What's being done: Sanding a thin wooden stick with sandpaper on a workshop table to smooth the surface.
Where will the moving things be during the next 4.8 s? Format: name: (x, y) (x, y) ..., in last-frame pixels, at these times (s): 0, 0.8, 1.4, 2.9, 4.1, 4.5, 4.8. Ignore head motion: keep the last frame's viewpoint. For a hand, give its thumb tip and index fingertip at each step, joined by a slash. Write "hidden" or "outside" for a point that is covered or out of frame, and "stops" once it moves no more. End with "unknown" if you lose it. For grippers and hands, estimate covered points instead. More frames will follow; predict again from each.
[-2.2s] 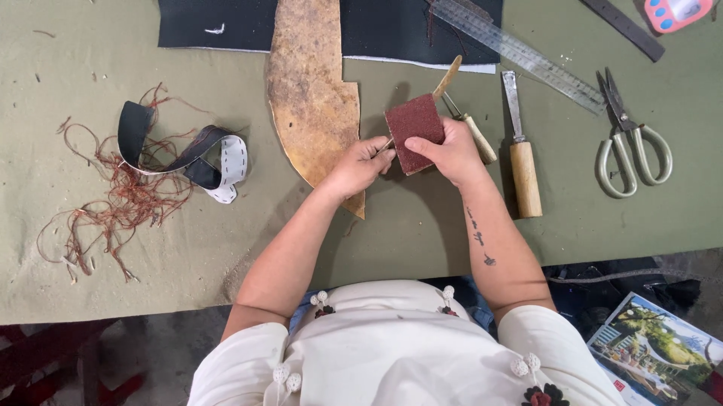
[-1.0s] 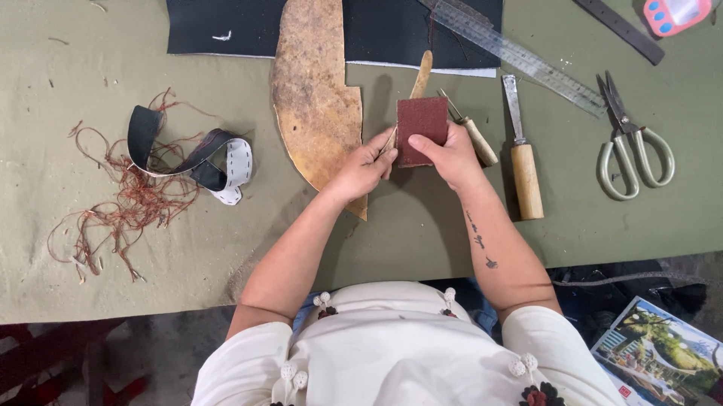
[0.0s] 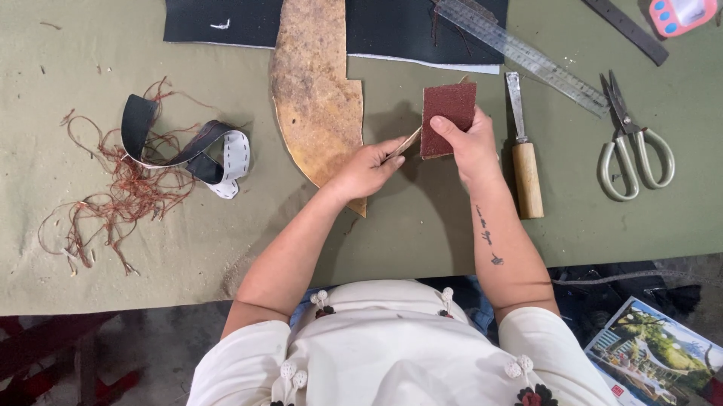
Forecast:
folded dark red sandpaper: (448, 115) (427, 129) (448, 116) (448, 117) (445, 118) (470, 106) (454, 114)
thin flat tan stick: (416, 135) (444, 92) (415, 133) (413, 122) (414, 131) (432, 122) (422, 131)
left hand: (399, 159)/(416, 138) (397, 158)/(400, 167) (407, 154)/(398, 169) (402, 147)/(403, 142) (395, 147)/(404, 134) stops
right hand: (429, 121)/(441, 106) (404, 137)/(418, 120) (426, 122)/(440, 106) (426, 122)/(439, 110) (423, 122)/(434, 110) (446, 108)/(457, 98) (426, 118)/(442, 102)

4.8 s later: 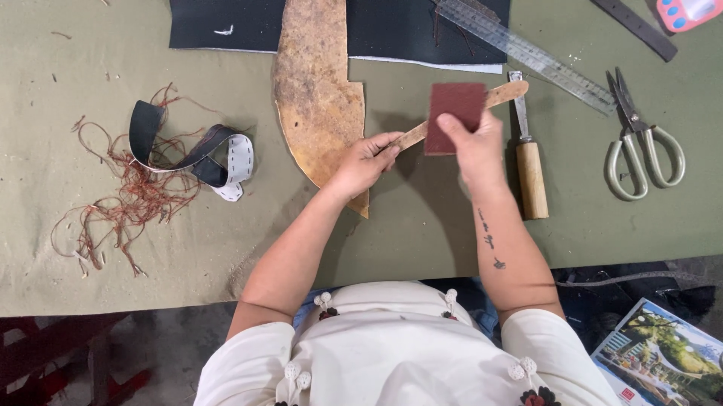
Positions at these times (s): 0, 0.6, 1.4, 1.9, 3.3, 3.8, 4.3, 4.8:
folded dark red sandpaper: (455, 114) (479, 104) (432, 125) (437, 122) (435, 126) (482, 101) stops
thin flat tan stick: (424, 131) (439, 124) (466, 110) (471, 109) (470, 114) (436, 126) stops
left hand: (396, 149)/(407, 135) (396, 151)/(408, 138) (397, 148)/(409, 137) (399, 149)/(410, 136) (396, 150)/(407, 140) (393, 139)/(403, 152) (394, 140)/(407, 157) (392, 134)/(403, 154)
right hand: (427, 118)/(443, 102) (459, 102)/(472, 92) (408, 127)/(420, 115) (417, 123)/(427, 113) (414, 125)/(426, 116) (466, 96)/(478, 91) (457, 103)/(468, 96) (463, 99)/(475, 93)

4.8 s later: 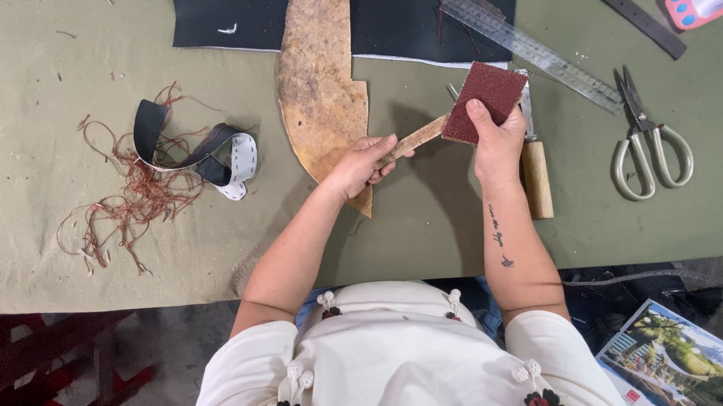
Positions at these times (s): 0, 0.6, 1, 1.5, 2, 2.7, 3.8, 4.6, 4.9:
folded dark red sandpaper: (485, 100) (483, 101) (481, 102) (479, 103) (479, 103) (485, 103) (468, 109) (432, 129) (455, 114)
thin flat tan stick: (437, 127) (436, 128) (433, 130) (433, 129) (432, 127) (439, 127) (428, 131) (467, 99) (419, 134)
left hand: (395, 133)/(406, 153) (397, 138)/(406, 158) (398, 142)/(409, 154) (397, 135)/(404, 156) (390, 128)/(403, 151) (402, 143)/(405, 144) (400, 143)/(412, 140) stops
right hand: (467, 98)/(479, 91) (463, 99)/(475, 92) (461, 100)/(473, 93) (460, 103)/(472, 92) (459, 104)/(473, 95) (470, 101)/(484, 93) (449, 109)/(462, 97) (409, 134)/(421, 118) (436, 115)/(447, 105)

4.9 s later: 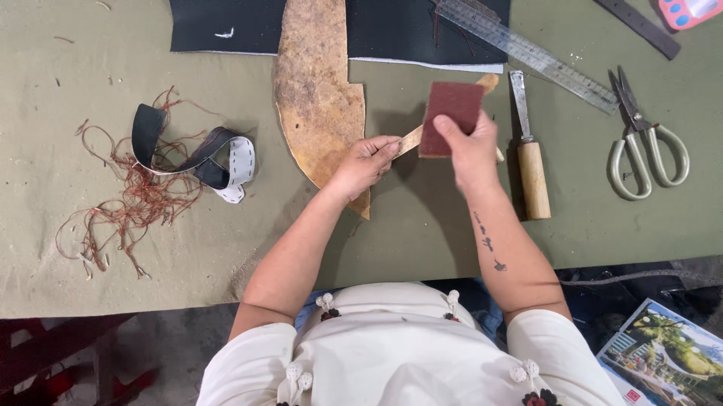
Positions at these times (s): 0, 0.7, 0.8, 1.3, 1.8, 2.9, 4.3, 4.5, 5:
folded dark red sandpaper: (451, 116) (433, 127) (455, 113) (467, 109) (462, 110) (440, 123) (457, 113) (431, 127) (435, 125)
thin flat tan stick: (416, 136) (466, 98) (419, 134) (427, 129) (424, 129) (406, 143) (418, 140) (466, 102) (472, 102)
right hand: (431, 118)/(443, 107) (411, 132)/(423, 119) (433, 115)/(446, 105) (447, 107)/(459, 99) (444, 109)/(454, 103) (419, 124)/(430, 116) (439, 112)/(448, 105) (410, 130)/(422, 118) (413, 127)/(426, 115)

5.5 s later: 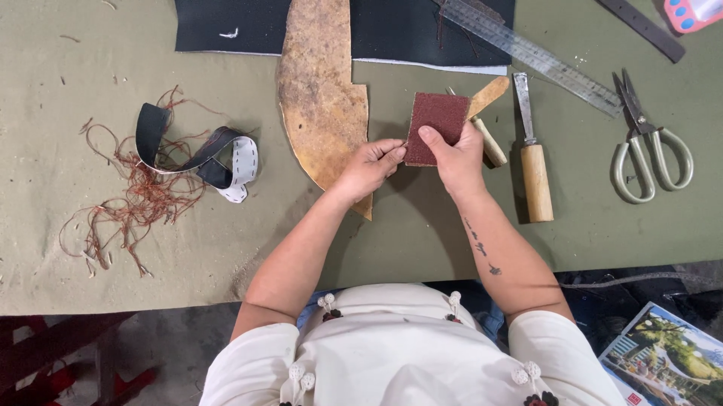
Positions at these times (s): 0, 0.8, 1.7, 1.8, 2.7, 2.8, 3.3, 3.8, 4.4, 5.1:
folded dark red sandpaper: (437, 126) (476, 107) (470, 112) (489, 103) (504, 97) (478, 103) (439, 118) (434, 121) (471, 117) (510, 111)
thin flat tan stick: (474, 104) (431, 141) (426, 142) (440, 138) (396, 82) (395, 86) (416, 94) (429, 91) (427, 104) (445, 118)
left hand: (405, 150)/(416, 147) (408, 153)/(417, 147) (406, 153)/(417, 147) (408, 153)/(419, 147) (392, 140)/(394, 131) (392, 143)/(395, 126) (397, 150)/(407, 125) (397, 150)/(409, 142) (397, 146)/(406, 136) (391, 141)/(390, 143)
right hand: (416, 127)/(428, 117) (459, 105)/(471, 98) (448, 111)/(461, 101) (469, 100)/(484, 95) (492, 99)/(502, 94) (467, 108)/(472, 100) (427, 137)/(441, 92) (419, 146)/(450, 88) (492, 122)/(458, 102) (535, 121)/(505, 73)

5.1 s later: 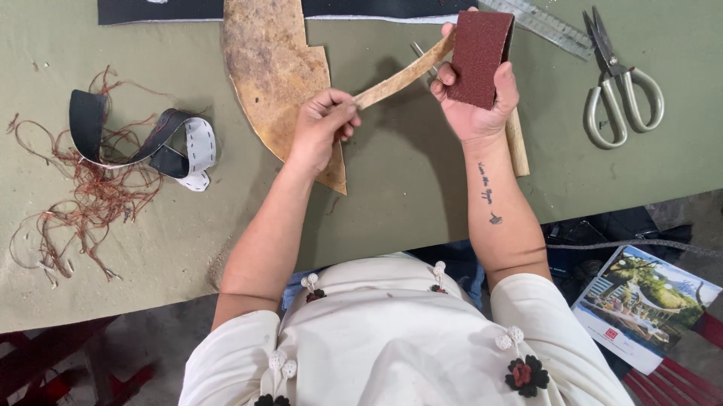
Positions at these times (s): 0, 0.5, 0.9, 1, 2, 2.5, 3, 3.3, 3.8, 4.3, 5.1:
folded dark red sandpaper: (479, 59) (388, 123) (427, 95) (404, 102) (405, 104) (414, 97) (422, 93) (426, 91) (402, 108) (416, 97) (404, 100)
thin flat tan stick: (411, 73) (311, 87) (339, 80) (351, 94) (371, 119) (375, 114) (379, 113) (381, 112) (369, 122) (371, 122) (365, 118)
left hand: (356, 106)/(355, 108) (298, 80)/(313, 67) (342, 96)/(353, 87) (353, 105)/(368, 90) (376, 130)/(383, 102) (376, 128)/(387, 103) (376, 130)/(389, 104) (378, 130)/(389, 103) (376, 130)/(387, 104) (371, 136)/(385, 120) (371, 127)/(372, 90)
right hand: (505, 67)/(471, 16) (393, 146)/(361, 99) (446, 92)/(410, 53) (407, 100)/(396, 64) (393, 100)/(393, 88) (404, 90)/(410, 76) (410, 90)/(416, 73) (413, 87)/(421, 73) (390, 107)/(395, 96) (406, 96)/(412, 79) (396, 97)/(415, 43)

